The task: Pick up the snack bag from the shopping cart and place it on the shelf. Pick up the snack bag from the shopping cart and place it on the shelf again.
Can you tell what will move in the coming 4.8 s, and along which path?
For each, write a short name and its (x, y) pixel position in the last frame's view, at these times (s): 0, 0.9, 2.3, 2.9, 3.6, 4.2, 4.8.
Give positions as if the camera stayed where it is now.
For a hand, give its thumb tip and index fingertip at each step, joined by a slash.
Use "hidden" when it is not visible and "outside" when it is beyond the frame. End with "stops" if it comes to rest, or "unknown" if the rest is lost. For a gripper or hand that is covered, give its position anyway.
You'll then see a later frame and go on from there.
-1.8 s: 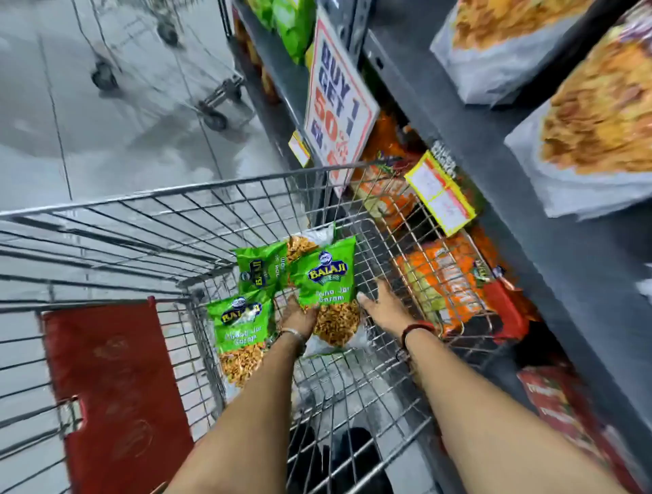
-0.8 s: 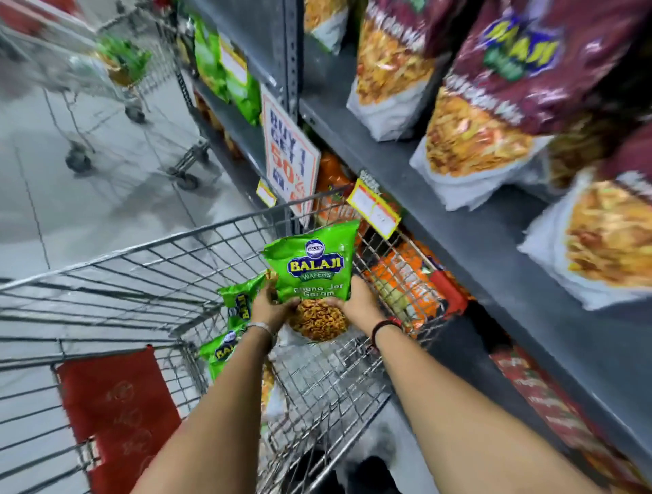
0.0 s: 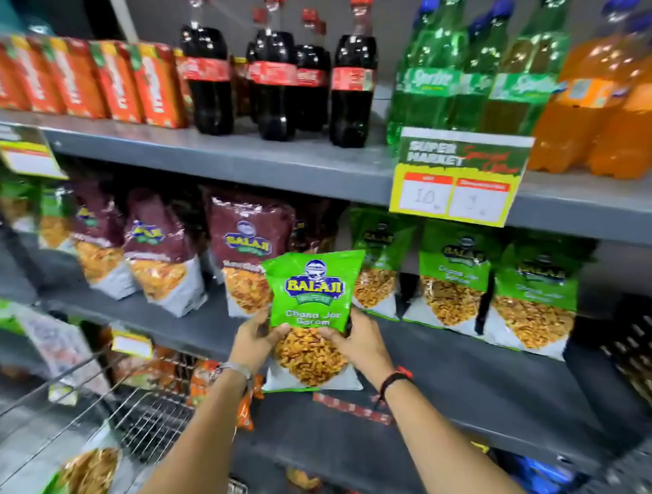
green Balaji snack bag: (311, 321) (358, 272) hidden hidden (356, 276) stops
green Balaji snack bag: hidden hidden outside outside (289, 337) (449, 298) (443, 294)
left hand: (282, 331)/(281, 318) (315, 302)/(306, 290) outside outside (266, 346)/(265, 334) (434, 284)/(425, 274) (377, 316)/(378, 288)
right hand: (316, 328)/(330, 312) (368, 296)/(395, 281) outside outside (295, 348)/(308, 323) (459, 297)/(468, 287) (415, 317)/(439, 294)

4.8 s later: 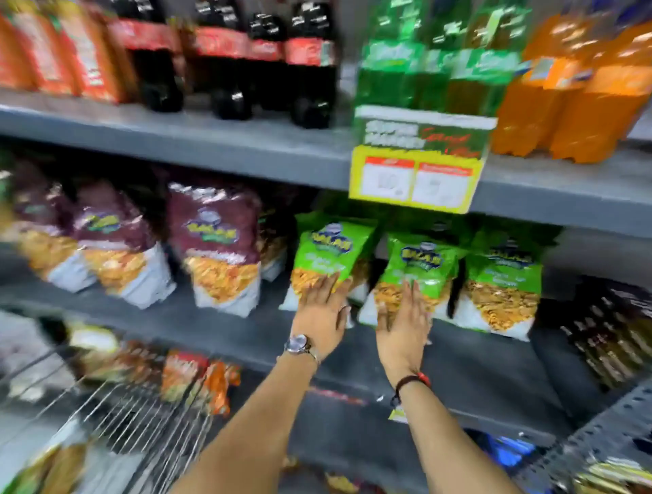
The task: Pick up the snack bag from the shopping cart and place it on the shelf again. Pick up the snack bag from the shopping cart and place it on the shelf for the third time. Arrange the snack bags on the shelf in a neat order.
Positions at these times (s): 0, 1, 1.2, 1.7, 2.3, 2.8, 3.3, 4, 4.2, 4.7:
green Balaji snack bag: (46, 469) (46, 469) (31, 491) outside (48, 435) (266, 329) (503, 307) (502, 305) (511, 309) (512, 309)
left hand: (345, 305)/(346, 277) outside outside outside outside (244, 335)/(243, 319) (496, 295)/(491, 278) (519, 328)/(468, 302) (520, 338)/(484, 314) (512, 334)/(482, 312)
right hand: (383, 305)/(407, 281) (18, 490)/(4, 473) outside (40, 478)/(21, 491) (65, 430)/(69, 414) (273, 337)/(279, 318) (512, 311)/(511, 301) (499, 332)/(513, 329) (528, 332)/(539, 329) (563, 304)/(543, 302)

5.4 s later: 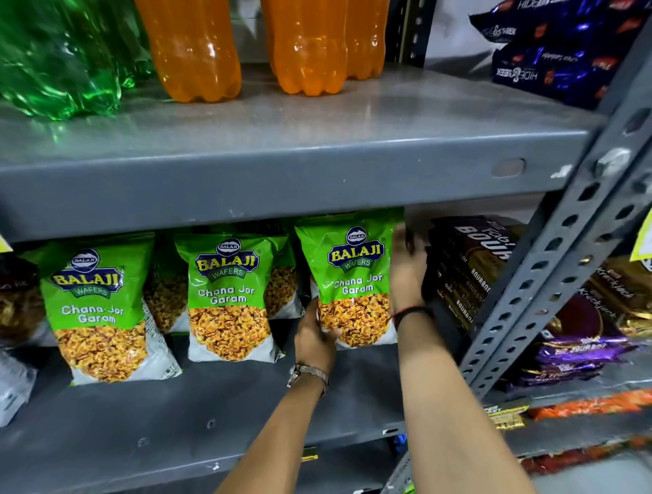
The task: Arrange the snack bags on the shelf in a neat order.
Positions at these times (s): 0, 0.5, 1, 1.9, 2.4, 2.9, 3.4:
green Balaji snack bag: (100, 311) (100, 311) (100, 311) (100, 311) (100, 312) (122, 306) (151, 303)
green Balaji snack bag: (229, 297) (229, 297) (236, 296) (267, 290) (253, 294) stops
left hand: (337, 331)/(322, 295) (344, 324)/(315, 295) (215, 335)/(176, 322) (239, 337)/(222, 307) (165, 355)/(140, 328) (97, 367)/(81, 334) (139, 360)/(111, 332)
right hand: (395, 226)/(393, 229) (392, 301)/(393, 299) (256, 334)/(275, 313) (272, 328)/(290, 307) (254, 336)/(275, 308) (104, 373)/(159, 324) (145, 366)/(178, 324)

